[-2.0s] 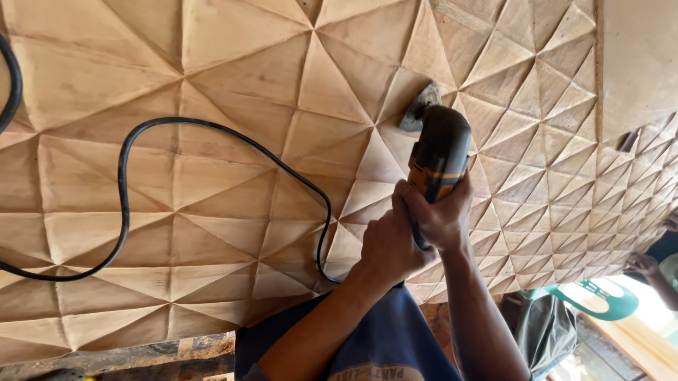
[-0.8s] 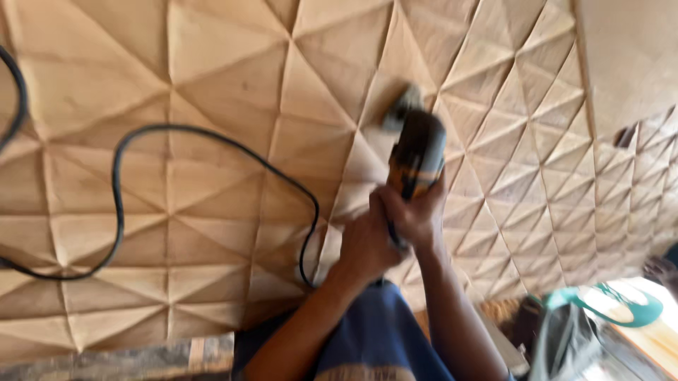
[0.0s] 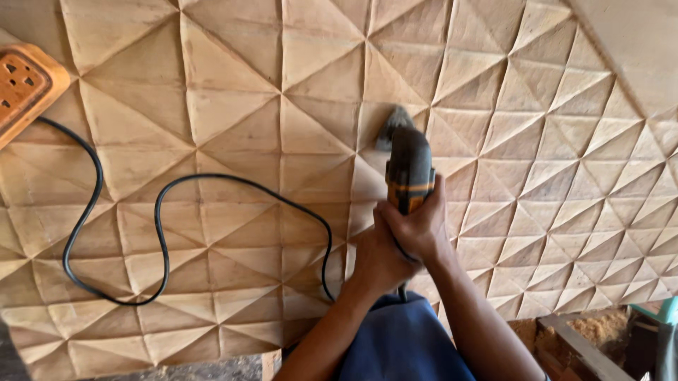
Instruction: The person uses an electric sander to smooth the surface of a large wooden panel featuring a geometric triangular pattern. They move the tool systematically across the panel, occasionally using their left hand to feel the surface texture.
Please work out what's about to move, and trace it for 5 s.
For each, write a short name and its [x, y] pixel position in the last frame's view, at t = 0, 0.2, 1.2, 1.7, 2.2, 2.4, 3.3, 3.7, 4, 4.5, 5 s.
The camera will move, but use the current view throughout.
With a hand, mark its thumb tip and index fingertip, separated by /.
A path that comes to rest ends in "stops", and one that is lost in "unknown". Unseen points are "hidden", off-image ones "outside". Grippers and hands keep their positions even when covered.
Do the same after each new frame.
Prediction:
orange and black corded electric sander: [409, 180] [409, 173] [380, 164] [392, 164] [385, 171] [388, 169] [398, 159] [448, 273] [444, 372] outside outside
left hand: [433, 245]/[394, 201] [420, 255]/[384, 202] [377, 238]/[364, 186] [370, 241]/[371, 181] [375, 244]/[368, 205] [390, 239]/[385, 199] [414, 241]/[408, 214] [426, 329]/[419, 301] outside/[406, 373] outside outside
right hand: [382, 196]/[419, 168] [381, 195]/[419, 174] [362, 188]/[379, 176] [374, 176]/[389, 162] [374, 194]/[393, 170] [381, 196]/[393, 172] [380, 199]/[393, 169] [413, 297]/[419, 278] [408, 379]/[418, 366] outside outside

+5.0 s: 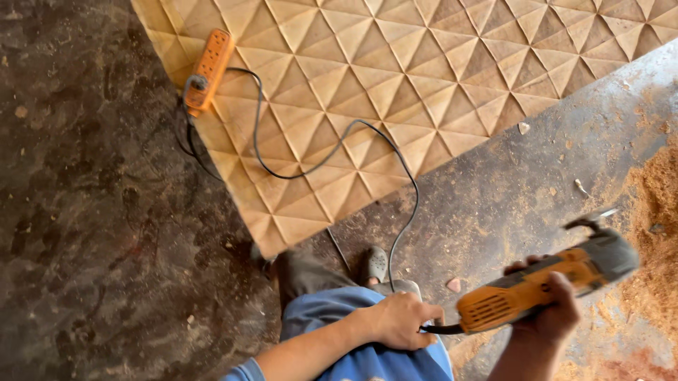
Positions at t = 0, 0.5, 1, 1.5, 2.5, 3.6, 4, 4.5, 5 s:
orange and black corded electric sander: [551, 280] [413, 291] [304, 165] outside outside outside outside outside outside
left hand: [438, 340]/[439, 322] [205, 119]/[214, 116] [145, 62]/[150, 62] outside outside outside outside outside outside/[363, 15]
right hand: [554, 279]/[550, 259] [456, 306]/[455, 284] [326, 163]/[341, 154] outside outside outside outside outside outside

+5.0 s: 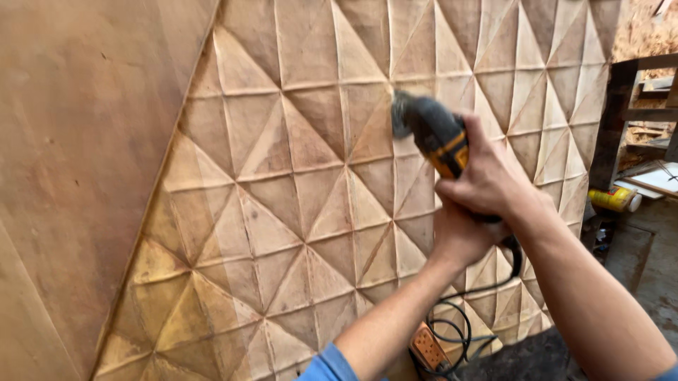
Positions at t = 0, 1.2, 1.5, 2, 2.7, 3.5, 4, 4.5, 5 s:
orange and black corded electric sander: [446, 148] [458, 149] [454, 144] [444, 153] [458, 158] [470, 157] [461, 153] [464, 157] [462, 167]
left hand: [519, 223]/[485, 191] [501, 229]/[460, 187] [496, 227]/[449, 184] [484, 233]/[447, 186] [489, 239]/[441, 191] [380, 192]/[370, 146] [380, 189]/[370, 145] [382, 194]/[368, 146] [384, 197]/[364, 145]
right hand: [441, 182]/[453, 117] [442, 177]/[478, 128] [437, 174]/[473, 124] [426, 181]/[463, 132] [438, 177]/[470, 128] [458, 183]/[474, 122] [462, 178]/[465, 115] [462, 183]/[473, 122] [436, 178]/[487, 129]

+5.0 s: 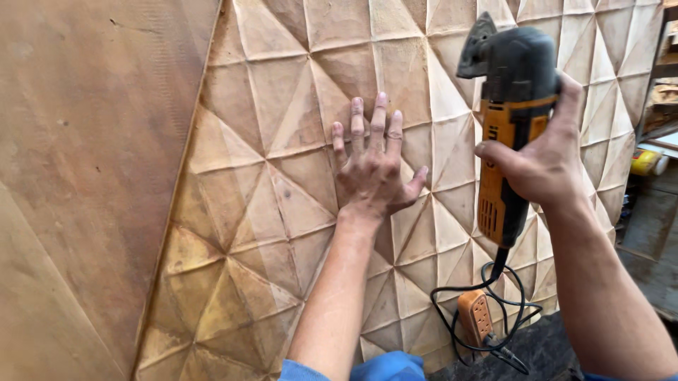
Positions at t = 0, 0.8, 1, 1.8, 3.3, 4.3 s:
orange and black corded electric sander: [513, 127] [468, 138] [429, 134] [442, 129] [433, 123] [371, 318]
left hand: [421, 169]/[396, 113] [502, 253]/[429, 165] [495, 231]/[435, 159] [505, 208]/[467, 166] [492, 208]/[438, 164] [449, 359]/[406, 305]
right hand: [481, 143]/[545, 79] [450, 168]/[492, 84] [417, 173]/[447, 89] [423, 167]/[443, 93] [430, 159]/[453, 87] [378, 320]/[364, 265]

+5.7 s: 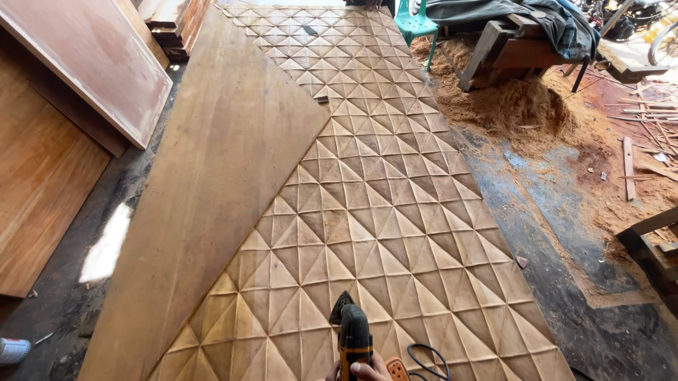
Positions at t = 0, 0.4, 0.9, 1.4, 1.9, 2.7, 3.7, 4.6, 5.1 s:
orange and black corded electric sander: [355, 345] [336, 371] outside outside outside [355, 272] [342, 240] [344, 243] [342, 238]
left hand: [333, 355]/[324, 365] outside/[323, 367] outside outside outside [361, 343]/[339, 294] [363, 260]/[347, 260] [372, 275]/[360, 269] [357, 280]/[348, 264]
right hand: [355, 363]/[340, 339] outside/[329, 366] outside outside outside [333, 291]/[364, 251] [335, 254]/[343, 226] [334, 255]/[335, 224] [330, 256]/[344, 228]

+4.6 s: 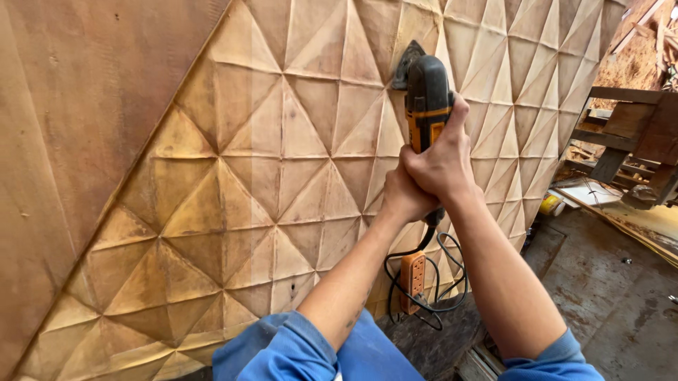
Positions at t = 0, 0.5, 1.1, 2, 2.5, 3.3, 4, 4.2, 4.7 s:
orange and black corded electric sander: [428, 114] [430, 105] [431, 87] [438, 97] [422, 115] [423, 116] [436, 111] [436, 103] [428, 123]
left hand: [450, 185]/[422, 152] [435, 195]/[413, 146] [430, 175]/[394, 120] [490, 164]/[448, 134] [443, 175]/[406, 150] [449, 179]/[412, 156] [369, 139]/[369, 85] [369, 141]/[371, 87] [368, 133]/[368, 85]
right hand: [410, 138]/[448, 88] [398, 133]/[448, 93] [402, 115]/[450, 68] [428, 133]/[454, 59] [399, 142]/[441, 89] [406, 140]/[444, 83] [417, 132]/[453, 74] [412, 133]/[449, 83] [405, 141]/[444, 93]

